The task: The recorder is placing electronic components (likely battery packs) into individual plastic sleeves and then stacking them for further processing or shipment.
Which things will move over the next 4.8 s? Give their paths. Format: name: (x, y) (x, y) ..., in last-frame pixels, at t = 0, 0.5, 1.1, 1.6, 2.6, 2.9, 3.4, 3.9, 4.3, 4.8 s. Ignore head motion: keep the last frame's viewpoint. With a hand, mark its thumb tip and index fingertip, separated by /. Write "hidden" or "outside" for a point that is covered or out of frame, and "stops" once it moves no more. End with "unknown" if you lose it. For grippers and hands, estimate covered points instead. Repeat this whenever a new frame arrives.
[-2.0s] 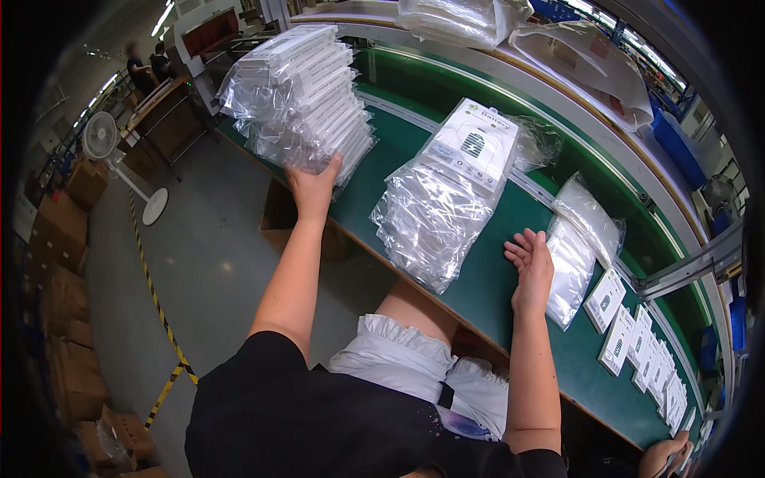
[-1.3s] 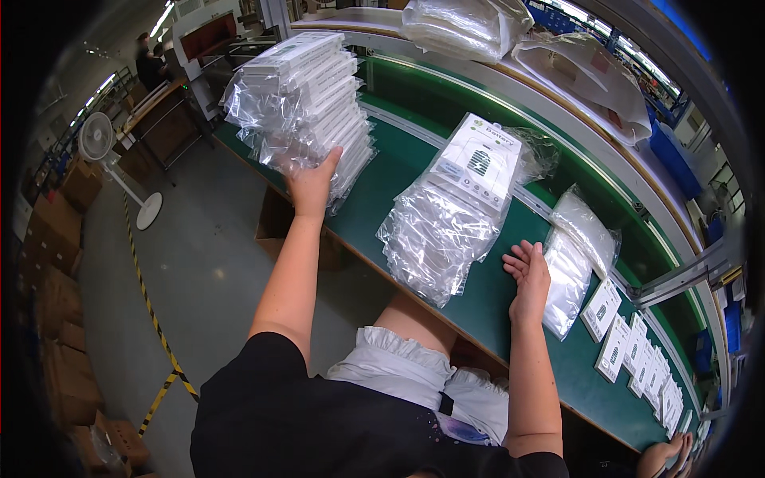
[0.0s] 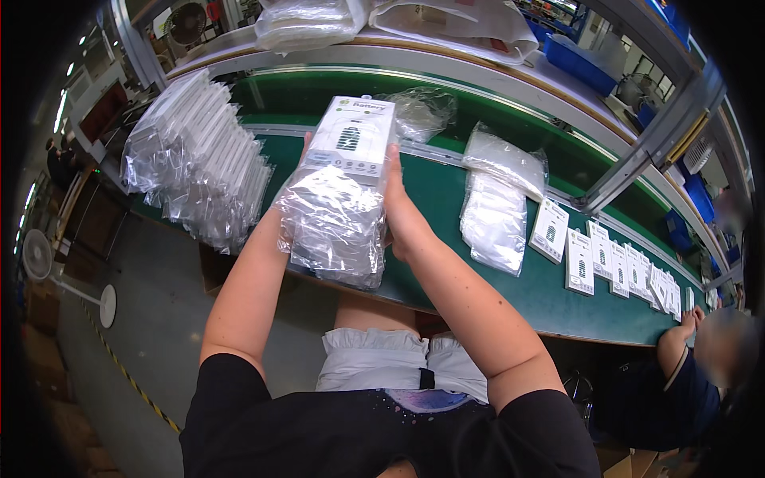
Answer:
tall stack of bagged battery boxes: (341, 189) (309, 192) stops
white battery box: (550, 229) (550, 229) (552, 226) (536, 271) (504, 304) (500, 287) (496, 255) (570, 260) (486, 223) (451, 226)
white battery box: (580, 262) (580, 262) (580, 262) (580, 262) (580, 262) (580, 262) (580, 262) (580, 262) (580, 262) (554, 270)
clear plastic sleeve: hidden hidden hidden (523, 232) (514, 225) (517, 213) (521, 222) (600, 270) (504, 233) (466, 234)
left hand: (282, 138)/(318, 143) (242, 143)/(283, 139) (330, 343)/(344, 302) (467, 251)/(479, 247) (472, 246)/(474, 244) (470, 247)/(482, 238) (483, 231)/(484, 226) (508, 271)/(517, 267) (438, 241)/(454, 210) (447, 266)/(463, 248)
right hand: (390, 152)/(375, 177) (346, 149)/(354, 179) (524, 248)/(541, 227) (520, 291)/(544, 267) (512, 289)/(499, 269) (510, 276)/(506, 260) (498, 254)/(500, 253) (568, 274)/(575, 256) (513, 282)/(530, 251) (536, 287)/(565, 266)

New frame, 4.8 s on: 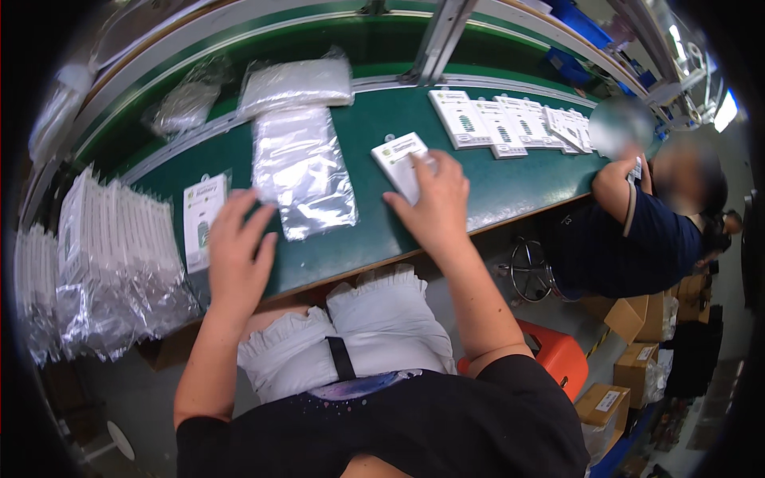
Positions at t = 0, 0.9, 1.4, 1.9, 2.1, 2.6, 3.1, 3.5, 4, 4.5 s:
white battery box: (406, 167) (335, 267) (342, 243) (305, 195) (287, 175) (350, 177) (164, 197) (198, 213) (198, 209) (196, 217)
white battery box: (460, 118) (460, 118) (460, 118) (460, 118) (460, 118) (460, 118) (460, 118) (458, 115) (431, 124) (427, 133)
clear plastic sleeve: (305, 179) (303, 171) (298, 167) (294, 171) (280, 168) (346, 189) (177, 213) (203, 220) (202, 217) (199, 224)
left hand: (266, 239)/(269, 211) (303, 220)/(304, 209) (289, 214)/(293, 204) (290, 171)/(296, 163) (278, 166)/(285, 153) (295, 197)/(328, 188) (170, 220)/(158, 192) (236, 234)/(207, 201) (231, 227)/(215, 190) (239, 236)/(232, 202)
right hand: (393, 196)/(418, 156) (343, 243)/(324, 218) (350, 226)/(344, 201) (320, 187)/(326, 191) (316, 220)/(325, 159) (333, 240)/(310, 211) (398, 154)/(395, 125) (456, 104)/(468, 93) (419, 133)/(436, 114) (205, 161)/(208, 154)

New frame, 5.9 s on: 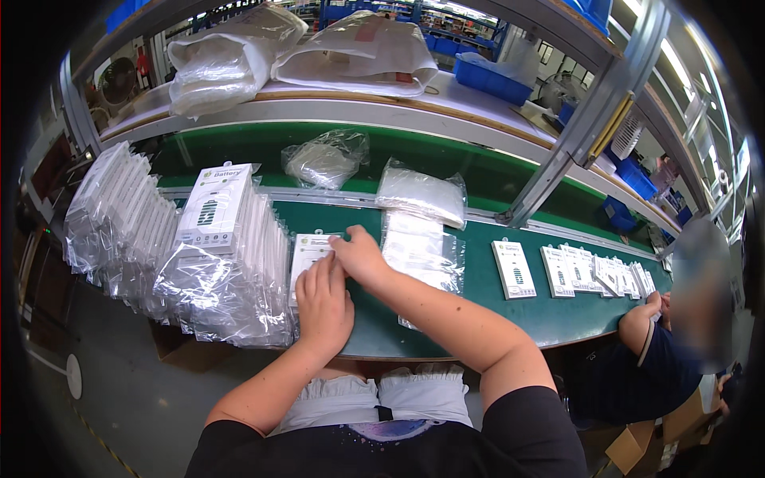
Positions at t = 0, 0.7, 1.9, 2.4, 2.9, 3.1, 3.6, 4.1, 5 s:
white battery box: (514, 269) (511, 259) (439, 344) (440, 330) (438, 314) (442, 313) (423, 298) (495, 322) (350, 270)
clear plastic sleeve: (433, 272) (448, 286) (428, 269) (417, 264) (429, 265) (432, 271) (413, 270) (487, 329) (346, 278)
left hand: (343, 295)/(338, 259) (392, 330)/(404, 318) (411, 304)/(411, 294) (398, 299)/(404, 290) (411, 283)/(407, 287) (423, 294)/(422, 301) (418, 289)/(423, 269) (457, 316)/(473, 314) (339, 302)/(342, 273)
right hand: (330, 235)/(345, 233) (490, 257)/(513, 247) (449, 330)/(429, 308) (445, 318)/(441, 295) (449, 307)/(454, 307) (452, 307)/(450, 309) (433, 345)/(456, 287) (480, 343)/(479, 331) (508, 257)/(525, 246)

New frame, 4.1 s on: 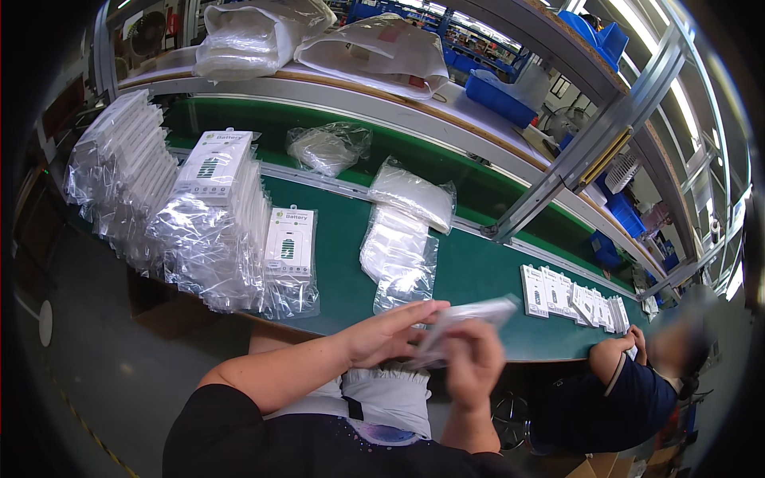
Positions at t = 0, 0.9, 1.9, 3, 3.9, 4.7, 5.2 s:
white battery box: (466, 320) (333, 249) (305, 245) (305, 245) (305, 245) (305, 245) hidden
white battery box: (534, 290) (534, 290) (455, 318) (415, 347) (391, 321) (435, 313) (304, 235)
white battery box: (557, 293) (557, 293) (557, 293) (557, 293) (557, 293) (557, 293) (451, 281)
clear plastic sleeve: (458, 327) (328, 257) (306, 258) (306, 258) (306, 258) (306, 258) hidden
clear plastic sleeve: (406, 275) (406, 275) (415, 277) (420, 270) (393, 293) (424, 319) (299, 245)
left hand: (430, 311)/(446, 314) (318, 280)/(326, 252) (384, 307)/(380, 302) (392, 299)/(392, 297) (390, 293)/(397, 291) (396, 318)/(413, 308) (311, 272)/(309, 244)
right hand: (450, 341)/(450, 327) (488, 267)/(506, 260) (446, 336)/(462, 310) (428, 332)/(418, 315) (401, 340)/(405, 327) (401, 356)/(400, 338) (439, 300)/(461, 283)

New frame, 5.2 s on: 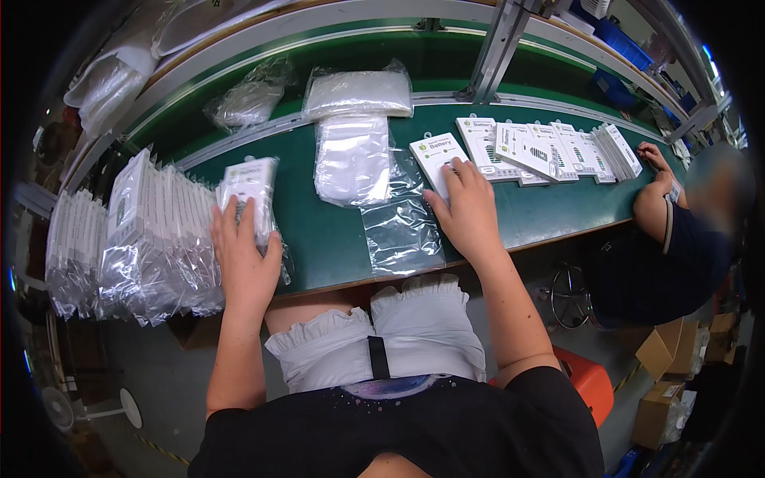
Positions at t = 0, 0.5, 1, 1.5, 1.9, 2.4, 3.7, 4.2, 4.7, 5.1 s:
white battery box: (441, 165) (455, 192) (486, 206) (441, 310) (441, 294) (438, 252) (351, 191) (246, 197) (242, 202) (242, 202)
clear plastic sleeve: (400, 221) (406, 219) (411, 209) (422, 197) (422, 197) (432, 200) (348, 201) (252, 204) (244, 216) (244, 216)
left hand: (266, 231)/(251, 205) (381, 285)/(382, 265) (399, 274)/(402, 261) (407, 252)/(405, 246) (392, 227)/(396, 226) (398, 242)/(399, 225) (328, 236)/(327, 193) (282, 230)/(245, 194) (354, 241)/(346, 199) (354, 217)/(370, 190)
right hand: (428, 194)/(447, 165) (446, 213)/(472, 179) (497, 205)/(488, 194) (457, 289)/(433, 256) (453, 280)/(433, 247) (449, 248)/(449, 243) (384, 271)/(374, 229) (307, 165)/(300, 138) (340, 182)/(336, 173) (431, 158)/(446, 132)

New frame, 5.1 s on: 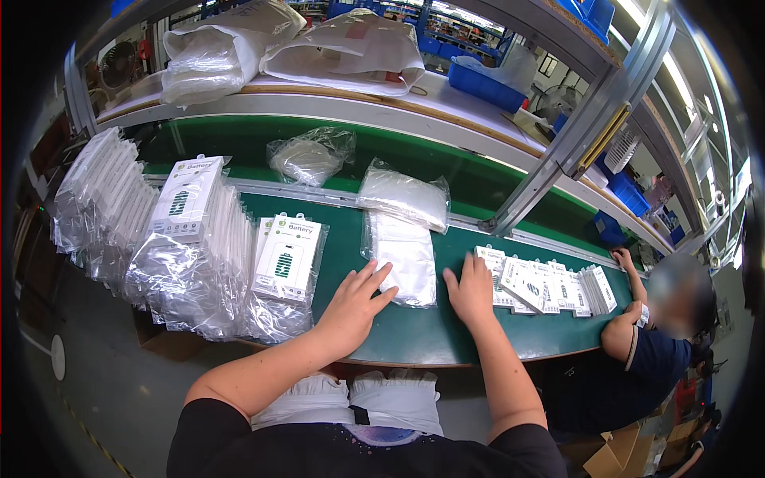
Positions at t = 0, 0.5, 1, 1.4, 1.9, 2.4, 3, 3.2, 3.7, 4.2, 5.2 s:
white battery box: (490, 270) (480, 296) (482, 306) (442, 334) (441, 341) (427, 333) (435, 317) (428, 319) (478, 263) (442, 342) (329, 254)
clear plastic sleeve: (402, 261) (403, 262) (404, 262) (399, 258) (403, 257) (404, 259) (435, 276) (426, 292) (474, 284) (434, 344) (318, 263)
left hand: (373, 307)/(395, 289) (387, 301)/(403, 293) (394, 289)/(408, 276) (397, 290)/(405, 284) (397, 286)/(406, 280) (396, 279)/(398, 276) (407, 301)/(412, 284) (415, 298)/(420, 287) (443, 337)/(458, 330) (411, 338)/(433, 325) (296, 308)/(310, 252)
right hand: (446, 275)/(464, 256) (454, 306)/(478, 279) (476, 304)/(487, 291) (455, 317)/(439, 301) (451, 329)/(432, 305) (433, 320)/(423, 299) (448, 309)/(449, 314) (441, 315)/(443, 327) (483, 320)/(513, 291) (468, 324)/(474, 304) (497, 278)/(499, 270)

